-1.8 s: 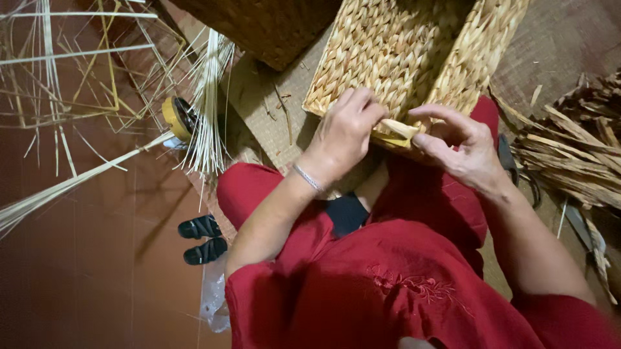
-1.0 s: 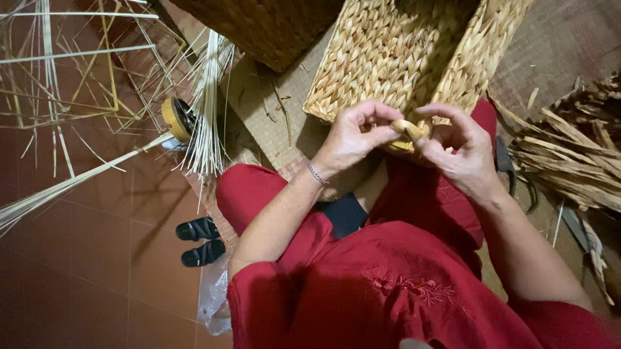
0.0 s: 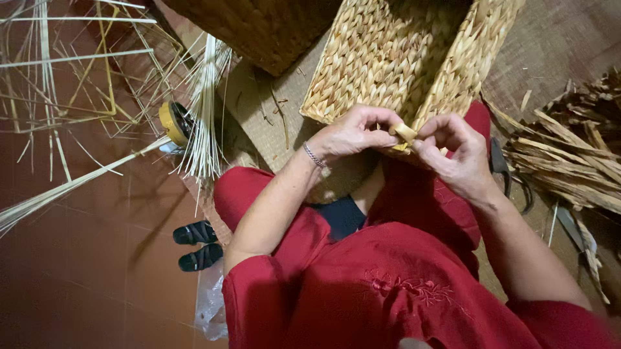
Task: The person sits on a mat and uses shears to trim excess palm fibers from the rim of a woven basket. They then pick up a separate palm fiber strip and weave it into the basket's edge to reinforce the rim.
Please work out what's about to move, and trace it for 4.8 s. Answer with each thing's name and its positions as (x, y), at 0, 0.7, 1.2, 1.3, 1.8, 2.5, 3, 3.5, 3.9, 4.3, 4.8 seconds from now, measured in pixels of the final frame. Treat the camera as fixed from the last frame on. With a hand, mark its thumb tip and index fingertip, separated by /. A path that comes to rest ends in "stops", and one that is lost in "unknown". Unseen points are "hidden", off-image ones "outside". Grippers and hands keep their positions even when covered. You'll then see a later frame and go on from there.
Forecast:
rectangular woven basket: (410, 66) (411, 65) (408, 69) (408, 70) (402, 70) (405, 66) (416, 61) (408, 70) (385, 97) (370, 114) (372, 127)
short pale fiber strip: (405, 132) (410, 138) (423, 157) (422, 157) (413, 159) (401, 145) (406, 144) (496, 124) (491, 135) (478, 124) (469, 120)
left hand: (395, 141)/(405, 134) (400, 141)/(404, 128) (410, 161)/(409, 138) (410, 157)/(409, 136) (404, 155)/(401, 139) (389, 138)/(387, 129) (401, 151)/(400, 132) (476, 137)/(480, 126) (467, 155)/(479, 137) (475, 140)/(476, 123) (457, 122)/(454, 116)
right hand: (418, 145)/(425, 134) (428, 154)/(427, 152) (454, 165)/(446, 168) (444, 161)/(438, 167) (411, 176)/(426, 187) (405, 166)/(439, 142) (422, 163)/(458, 120) (484, 154)/(508, 117) (481, 162)/(486, 137) (477, 142)/(474, 122) (486, 149)/(494, 117)

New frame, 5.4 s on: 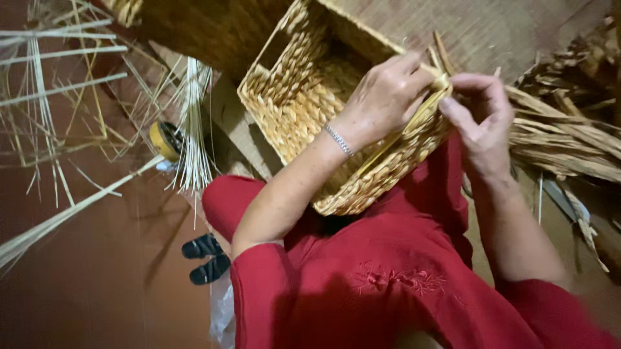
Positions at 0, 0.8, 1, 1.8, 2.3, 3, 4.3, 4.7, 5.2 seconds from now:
rectangular woven basket: (338, 105) (342, 106) (341, 104) (343, 106) (348, 105) (332, 119) (354, 118) stops
short pale fiber strip: (440, 83) (439, 83) (439, 85) (443, 83) (456, 106) (432, 115) (452, 109) (459, 114) (459, 119)
left hand: (428, 91)/(435, 77) (424, 91)/(428, 85) (422, 97)/(426, 87) (426, 103)/(429, 83) (431, 117)/(441, 85) (427, 136)/(414, 128) (429, 122)/(428, 108) (429, 120)/(429, 115) (425, 121)/(421, 111)
right hand: (444, 100)/(459, 83) (436, 105)/(460, 95) (437, 109)/(456, 99) (440, 110)/(448, 104) (468, 116)/(467, 114) (448, 114)/(450, 129) (434, 119)/(432, 135) (448, 118)/(441, 133) (569, 138)/(570, 135)

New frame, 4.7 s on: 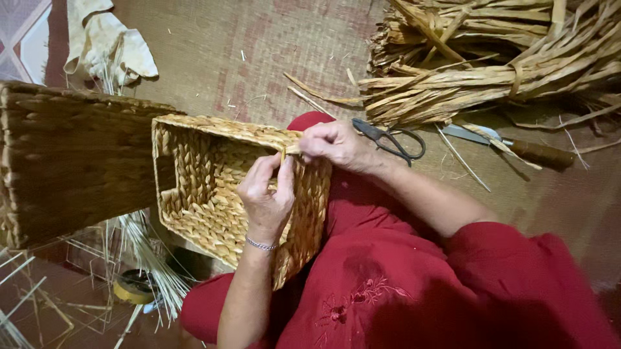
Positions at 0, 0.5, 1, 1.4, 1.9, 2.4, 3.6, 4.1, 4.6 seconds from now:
rectangular woven basket: (238, 192) (232, 195) (234, 194) (212, 197) (212, 197) (212, 197) (226, 191) (223, 195) (218, 195)
long tan fiber strip: hidden (405, 70) (373, 75) (291, 150) (292, 142) (318, 169) (298, 142) (291, 151) (286, 153)
left hand: (286, 159)/(282, 157) (287, 160)/(276, 156) (299, 164)/(284, 155) (289, 151)/(304, 137) (195, 158)/(218, 151) (277, 186)/(283, 176) (272, 154)/(269, 145) (279, 163)/(275, 156) (278, 166)/(275, 155)
right hand: (306, 141)/(312, 153) (416, 78)/(415, 76) (404, 98)/(403, 94) (362, 165)/(358, 163) (410, 121)/(414, 124) (360, 158)/(345, 140) (314, 139)/(313, 136) (302, 149)/(305, 149) (293, 151)/(301, 150)

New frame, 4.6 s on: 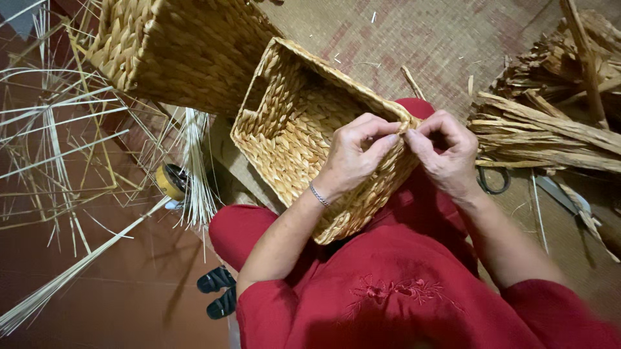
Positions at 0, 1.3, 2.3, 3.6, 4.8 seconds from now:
long tan fiber strip: (407, 130) (404, 126) (417, 128) (387, 173) (315, 114)
left hand: (395, 138)/(399, 126) (389, 126)/(394, 123) (396, 148)/(395, 136) (402, 150)/(394, 128) (280, 101)/(288, 108)
right hand: (412, 132)/(419, 136) (413, 127)/(416, 133) (407, 132)/(414, 129) (395, 192)/(400, 188) (412, 136)/(418, 136)

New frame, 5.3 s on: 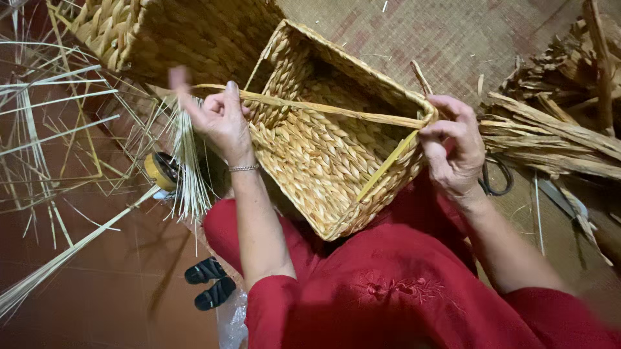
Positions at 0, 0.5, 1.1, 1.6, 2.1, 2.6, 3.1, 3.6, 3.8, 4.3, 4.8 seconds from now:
long tan fiber strip: (306, 106) (308, 98) (339, 111) (340, 122) (334, 121) (339, 147) (339, 146) (341, 145) (355, 152) (369, 177) (378, 186)
left hand: (233, 85)/(196, 73) (242, 87)/(262, 83) (376, 112)/(376, 100) (391, 136)/(398, 126) (399, 130)/(398, 127) (394, 133)/(399, 128) (397, 131)/(402, 124) (404, 128)/(407, 130) (406, 130)/(409, 133) (408, 130)/(405, 128) (409, 134)/(407, 123)
right hand: (430, 138)/(428, 129) (419, 136)/(430, 127) (416, 140)/(426, 131) (416, 138)/(426, 129) (415, 141)/(424, 130) (414, 141)/(424, 129) (414, 143)/(424, 132) (427, 144)/(436, 144) (423, 152)/(433, 139) (429, 150)/(433, 135) (436, 149)/(440, 143)

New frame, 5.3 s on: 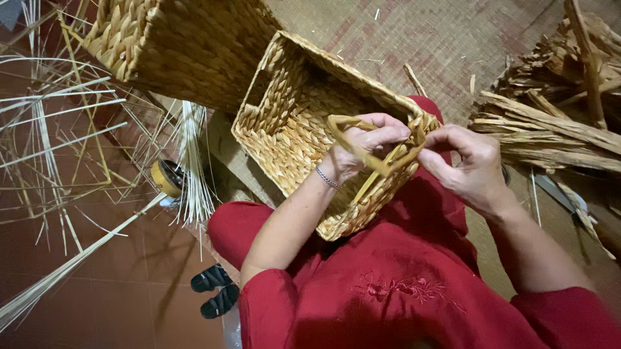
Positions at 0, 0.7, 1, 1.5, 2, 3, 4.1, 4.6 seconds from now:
long tan fiber strip: (367, 158) (362, 181) (371, 183) (472, 165) (523, 163) (419, 147) (425, 150) (404, 143)
left hand: (401, 132)/(405, 130) (402, 134)/(402, 129) (403, 135)/(401, 133) (402, 135)/(398, 116) (411, 139)/(412, 126) (409, 142)/(409, 123) (397, 146)/(401, 133) (402, 154)/(402, 137)
right hand: (424, 150)/(427, 145) (425, 151)/(428, 147) (439, 148)/(442, 146) (603, 200)/(588, 213) (564, 184)/(563, 184) (430, 160)/(440, 161) (441, 161)/(449, 139) (410, 143)/(435, 112)

